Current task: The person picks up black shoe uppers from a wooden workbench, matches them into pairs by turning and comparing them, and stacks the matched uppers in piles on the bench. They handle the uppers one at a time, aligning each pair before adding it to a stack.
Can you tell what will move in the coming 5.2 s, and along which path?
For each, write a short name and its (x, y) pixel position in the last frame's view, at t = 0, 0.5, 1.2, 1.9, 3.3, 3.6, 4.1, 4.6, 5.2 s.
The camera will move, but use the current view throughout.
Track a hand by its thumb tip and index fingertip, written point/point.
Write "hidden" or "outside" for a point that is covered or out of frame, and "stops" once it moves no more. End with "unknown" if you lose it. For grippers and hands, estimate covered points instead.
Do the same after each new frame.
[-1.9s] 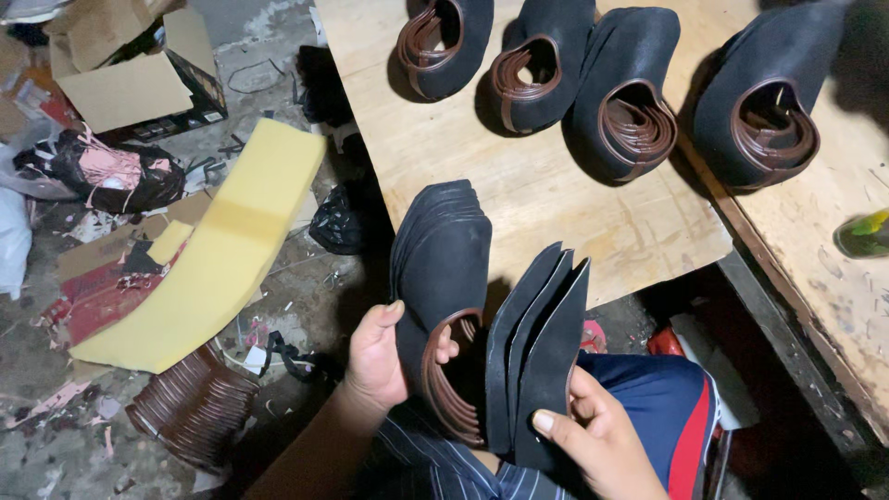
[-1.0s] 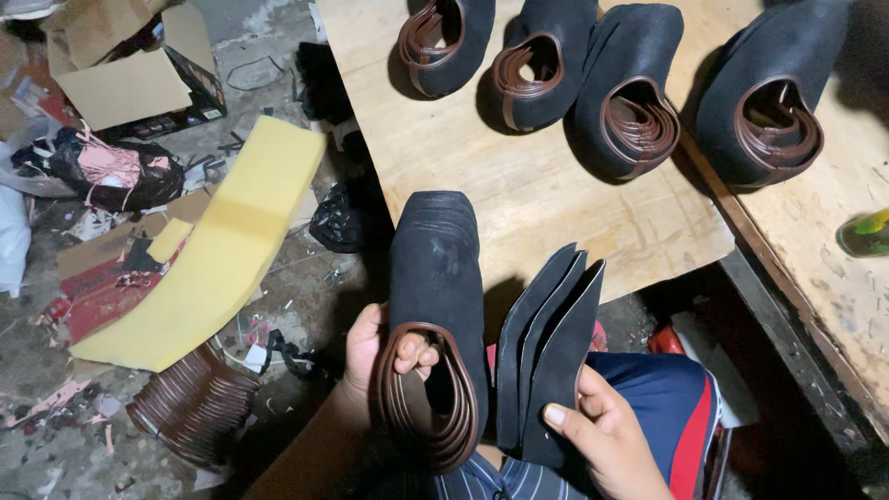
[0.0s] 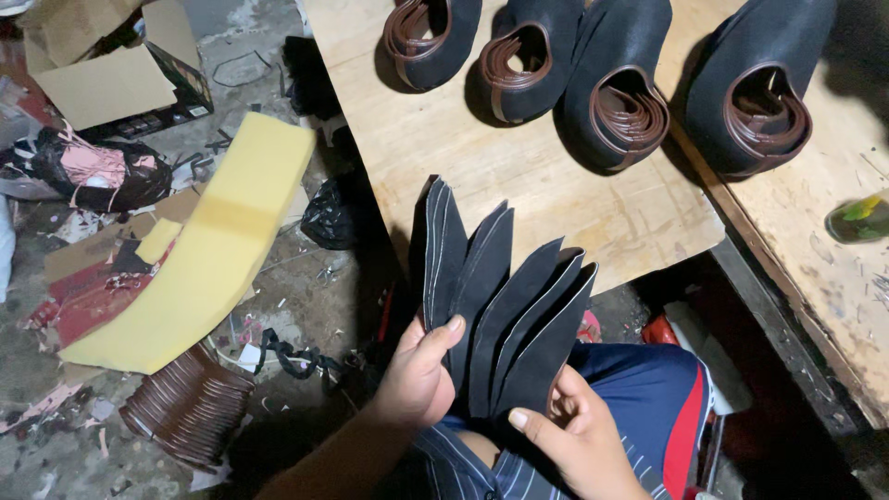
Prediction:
thick stack of black shoe uppers: (456, 285) (430, 284) (442, 311) (437, 282) (517, 318) (533, 303) (520, 307) (474, 269) (467, 275)
small stack of black shoe uppers: (528, 340) (608, 224) (586, 231) stops
single black shoe upper with brown trim: hidden hidden (490, 386) (639, 398) (666, 411) stops
left hand: (458, 321)/(471, 289) (384, 287)/(439, 276) (409, 324)/(456, 315) (384, 250)/(421, 277) (508, 261)/(544, 277) (467, 259)/(506, 283) (471, 272)/(531, 293) (434, 266)/(482, 252) (436, 283)/(485, 268)
right hand: (518, 418)/(523, 362) (571, 281)/(594, 246) (519, 392)/(524, 322) (644, 418)/(682, 376) (572, 384)/(524, 367) (608, 349)/(573, 329) (590, 351)/(572, 334) (533, 395)/(551, 358) (525, 403)/(536, 374)

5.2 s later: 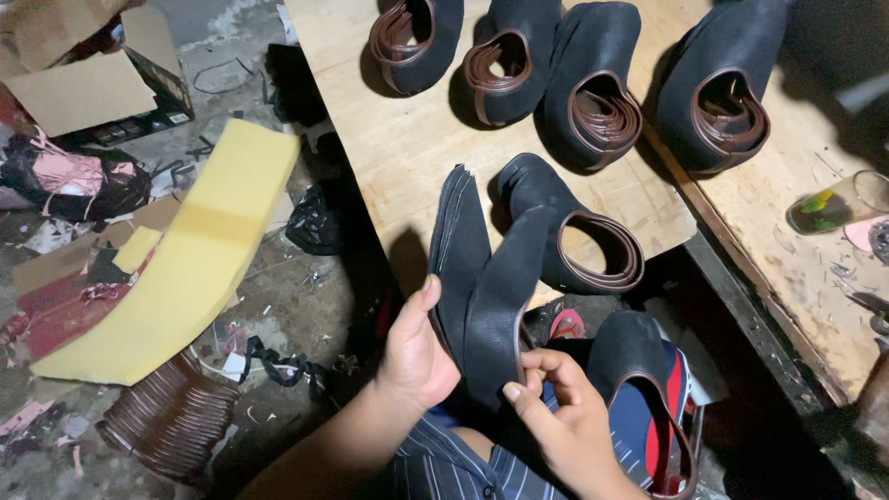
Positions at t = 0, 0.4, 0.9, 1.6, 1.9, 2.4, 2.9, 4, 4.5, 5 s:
thick stack of black shoe uppers: (456, 271) (426, 287) (402, 299) (392, 275) (381, 274) (386, 272) (409, 272) (422, 291) (398, 305) (387, 303)
small stack of black shoe uppers: (574, 226) (574, 226) (574, 226) (574, 226) (574, 226) (567, 221) (594, 217) stops
single black shoe upper with brown trim: (503, 308) (564, 330) (536, 333) (491, 251) (460, 229) stops
black shoe upper with brown trim: hidden hidden hidden hidden hidden hidden hidden (570, 344) (532, 349) (520, 343)
left hand: (425, 278)/(473, 264) (377, 263)/(397, 276) (374, 269)/(396, 292) (341, 262)/(391, 247) (346, 284)/(376, 256) (356, 287)/(379, 257) (374, 298)/(396, 260) (371, 268)/(404, 282) (368, 274)/(391, 300) (341, 267)/(372, 281)
right hand: (514, 395)/(524, 367) (558, 399)/(564, 374) (541, 407)/(543, 380) (503, 308)/(510, 281) (462, 306)/(464, 270) (563, 289)/(563, 249) (586, 278)/(599, 240) (582, 375)/(569, 366) (535, 384)/(524, 357) (509, 406)/(500, 374)

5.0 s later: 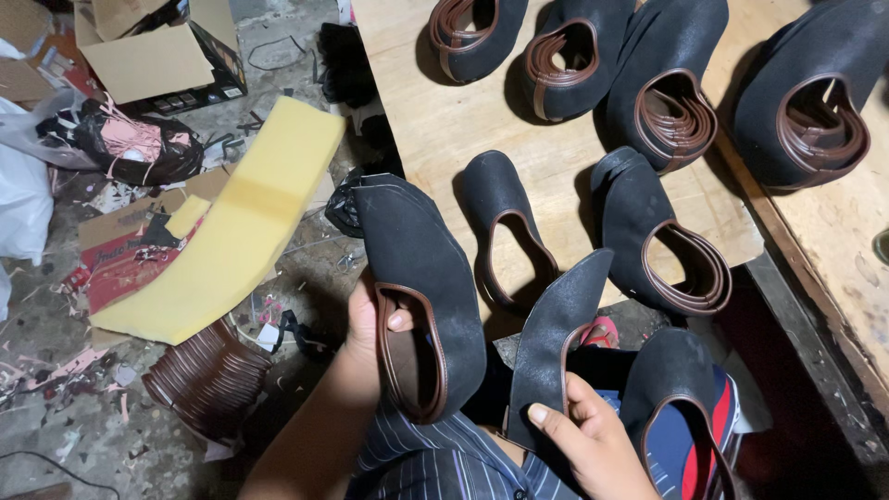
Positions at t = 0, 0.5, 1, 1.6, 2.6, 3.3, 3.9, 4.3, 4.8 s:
thick stack of black shoe uppers: (422, 296) (426, 284) (421, 296) (470, 283) (457, 273) (484, 286) (448, 261) (421, 289) (419, 295)
black shoe upper with brown trim: (554, 350) (552, 345) (550, 343) (568, 332) (552, 345) (555, 331) (601, 339) (578, 341) (562, 345)
left hand: (379, 255)/(410, 272) (376, 258)/(407, 277) (379, 257)/(409, 277) (429, 295)/(485, 275) (439, 307)/(472, 307) (454, 296)/(499, 282) (407, 265)/(443, 263) (383, 256)/(398, 300) (389, 252)/(408, 293)
right hand: (537, 413)/(530, 378) (531, 420)/(526, 384) (529, 421)/(524, 385) (534, 420)/(536, 374) (516, 441)/(529, 418) (531, 421)/(535, 379) (576, 396)/(588, 357) (559, 407)/(565, 368) (547, 413)/(549, 373)

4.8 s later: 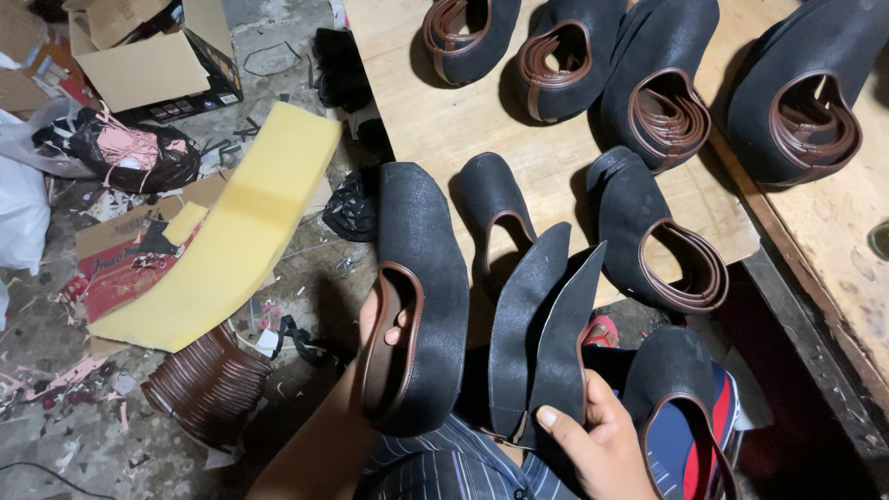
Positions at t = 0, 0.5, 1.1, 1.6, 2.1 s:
thick stack of black shoe uppers: (417, 297) (423, 278) (479, 318) (409, 244) (472, 215)
single black shoe upper with brown trim: (495, 222) (495, 222) (495, 222) (504, 235) (598, 231)
left hand: (386, 255)/(406, 295) (379, 265)/(411, 279) (481, 347)/(494, 321) (381, 269)/(388, 259) (438, 238)/(445, 223)
right hand: (547, 413)/(549, 373) (545, 424)/(552, 383) (473, 452)/(497, 343) (528, 332)/(520, 288) (585, 348)/(596, 328)

